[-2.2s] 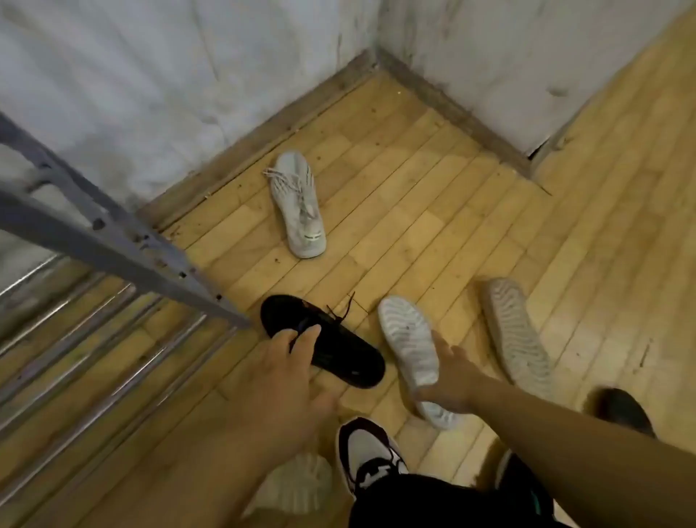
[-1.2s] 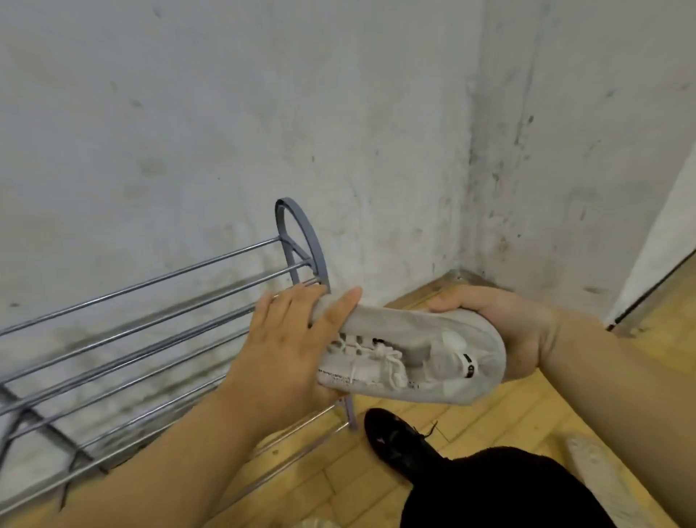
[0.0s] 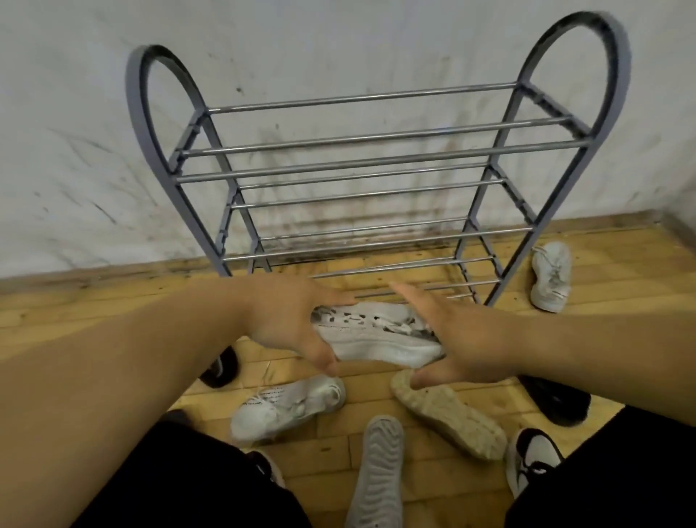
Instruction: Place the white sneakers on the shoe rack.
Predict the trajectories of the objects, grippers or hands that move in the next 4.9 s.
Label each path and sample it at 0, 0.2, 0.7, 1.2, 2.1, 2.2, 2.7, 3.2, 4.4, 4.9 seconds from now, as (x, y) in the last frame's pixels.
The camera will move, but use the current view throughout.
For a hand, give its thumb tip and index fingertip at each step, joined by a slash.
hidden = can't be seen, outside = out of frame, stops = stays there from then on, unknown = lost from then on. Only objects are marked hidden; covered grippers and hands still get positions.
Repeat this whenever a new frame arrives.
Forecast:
white sneaker: (378, 333) (305, 360) (281, 382) (282, 378) (337, 295) (341, 294) (352, 315) (361, 313) (397, 302) (396, 302)
white sneaker: (378, 476) (378, 476) (372, 498) (371, 474) (504, 257) (502, 253) (483, 301) (461, 279) (457, 244) (457, 244)
left hand: (342, 368)/(359, 295) (288, 385)/(286, 330) (257, 396)/(259, 346) (263, 396)/(261, 360) (280, 353)/(314, 257) (279, 353)/(317, 255) (302, 356)/(334, 268) (312, 341)/(343, 267) (359, 331)/(376, 258) (351, 305)/(344, 227)
right hand: (408, 385)/(391, 277) (366, 406)/(374, 322) (369, 426)/(377, 405) (368, 421)/(368, 389) (545, 296)/(513, 180) (551, 295)/(514, 184) (527, 349)/(470, 287) (499, 318)/(456, 296) (446, 350)/(426, 252) (441, 335)/(419, 281)

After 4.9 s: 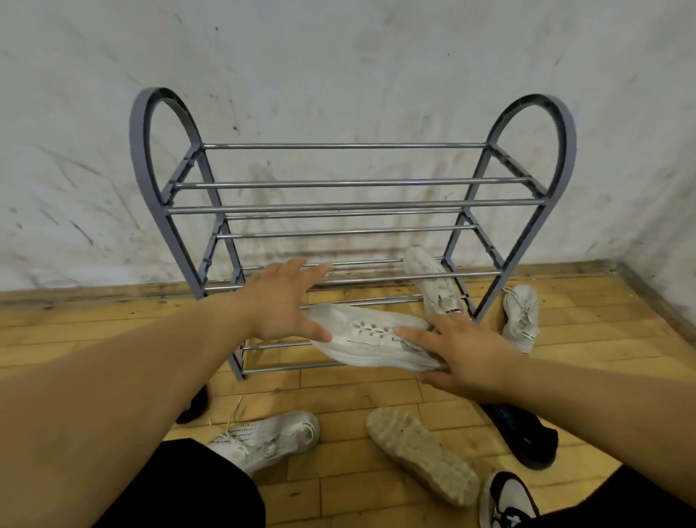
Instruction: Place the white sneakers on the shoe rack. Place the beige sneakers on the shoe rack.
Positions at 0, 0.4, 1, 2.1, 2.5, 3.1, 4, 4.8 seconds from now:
white sneaker: (375, 337) (392, 296) (391, 278) stops
beige sneaker with grey and pink panels: (422, 455) (422, 455) (422, 455) (411, 444) (330, 404) (251, 391) outside outside
left hand: (331, 339)/(329, 263) (343, 319)/(335, 267) (347, 318)/(342, 266) (295, 385)/(310, 334) (281, 442)/(277, 383) (232, 444)/(227, 393) outside outside
right hand: (417, 372)/(398, 318) (399, 326)/(401, 296) (387, 315)/(385, 287) (395, 463)/(389, 400) (326, 419)/(346, 356) (279, 394)/(313, 337) outside outside

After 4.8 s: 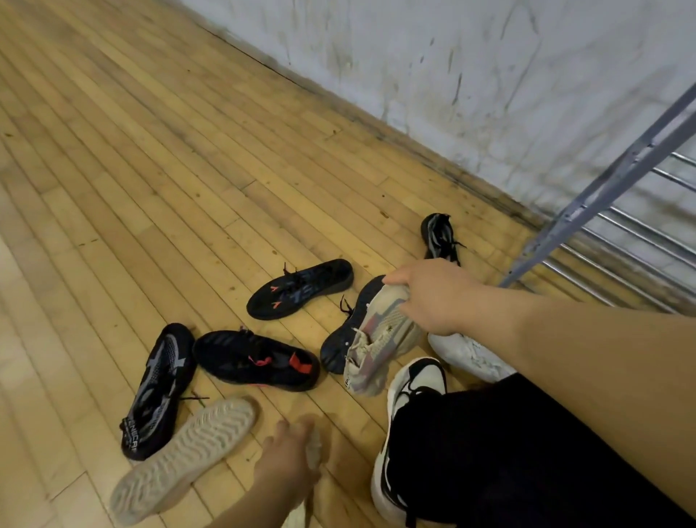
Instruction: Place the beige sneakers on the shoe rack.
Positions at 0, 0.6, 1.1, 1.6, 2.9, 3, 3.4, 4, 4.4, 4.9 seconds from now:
beige sneaker with grey and pink panels: (383, 337) (392, 315) (391, 321) (392, 319) hidden hidden outside hidden hidden outside
beige sneaker with grey and pink panels: (306, 474) (305, 396) (288, 411) (328, 406) outside outside outside outside outside outside
left hand: (322, 466)/(314, 416) (303, 399)/(296, 346) (264, 419)/(278, 349) (286, 426)/(298, 359) outside outside outside outside outside outside
right hand: (407, 297)/(381, 272) (412, 283)/(386, 255) (405, 290)/(381, 267) (410, 286)/(383, 260) unknown

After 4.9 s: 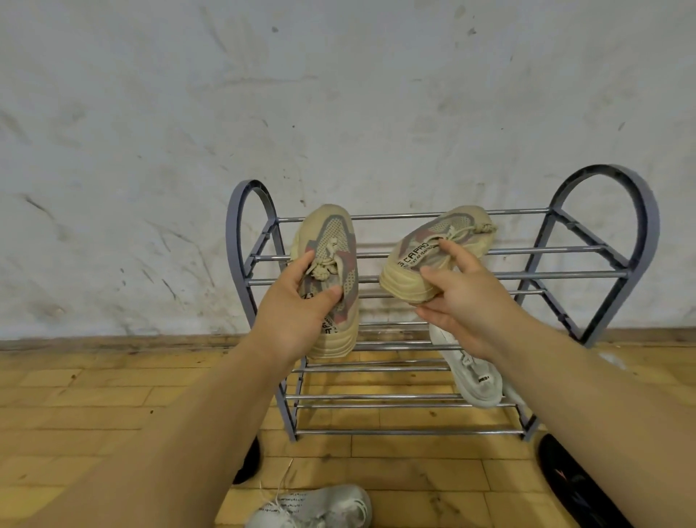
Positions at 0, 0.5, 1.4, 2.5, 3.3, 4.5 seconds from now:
beige sneaker with grey and pink panels: (326, 280) (326, 268) (416, 288) (476, 265) (464, 331) (476, 300)
beige sneaker with grey and pink panels: (437, 253) (549, 388) (516, 302) hidden (532, 303) (532, 303)
left hand: (337, 282)/(312, 243) (338, 270)/(306, 231) (428, 300)/(407, 257) (479, 285)/(468, 234) (415, 315)/(401, 264) (469, 340)/(453, 295)
right hand: (418, 270)/(432, 238) (621, 396)/(554, 350) (510, 319)/(521, 298) (528, 322)/(519, 251) (476, 328)/(483, 304) (507, 366)/(508, 347)

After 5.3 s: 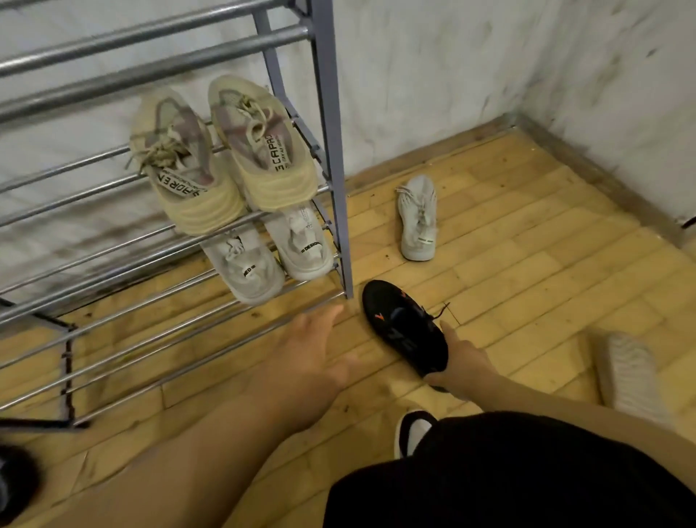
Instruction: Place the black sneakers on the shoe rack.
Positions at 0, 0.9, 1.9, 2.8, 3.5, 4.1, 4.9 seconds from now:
black sneaker with orange marks: (407, 329) (545, 226) (694, 418) outside outside (209, 285) hidden
left hand: (360, 351)/(344, 295) (540, 234)/(516, 168) outside outside outside unknown
right hand: (421, 379)/(444, 319) (638, 370)/(626, 181) outside outside outside (416, 284)/(394, 63) unknown

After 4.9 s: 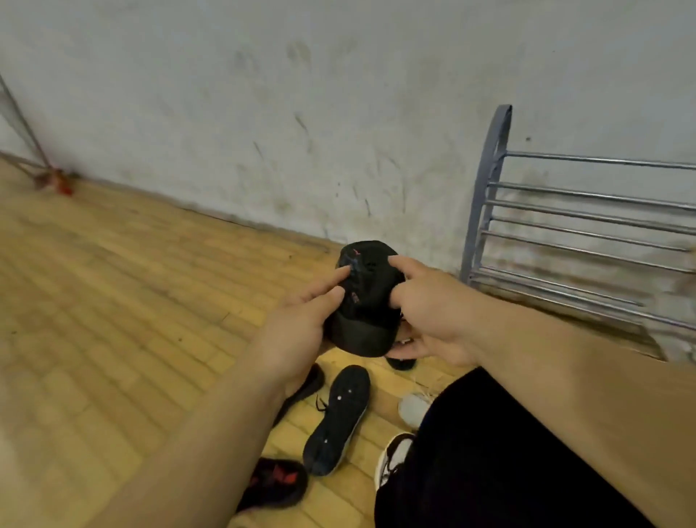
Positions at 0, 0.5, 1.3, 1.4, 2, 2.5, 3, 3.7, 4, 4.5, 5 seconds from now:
black sneaker with orange marks: (365, 298) (371, 351) (357, 353) (360, 346) (365, 345) (381, 277) outside outside outside stops
black sneaker with orange marks: (300, 391) (300, 391) (300, 391) (267, 392) (267, 383) (288, 312) (535, 223) outside outside outside outside
left hand: (333, 293)/(351, 273) (296, 421)/(278, 400) (308, 401)/(293, 378) (311, 393)/(297, 370) (297, 363)/(294, 364) (291, 283)/(292, 272) (502, 156)/(523, 123) outside outside outside outside
right hand: (392, 304)/(386, 257) (373, 330)/(374, 314) (356, 328)/(358, 306) (360, 324)/(363, 303) (363, 320)/(367, 300) (398, 260)/(392, 253) outside outside outside outside outside

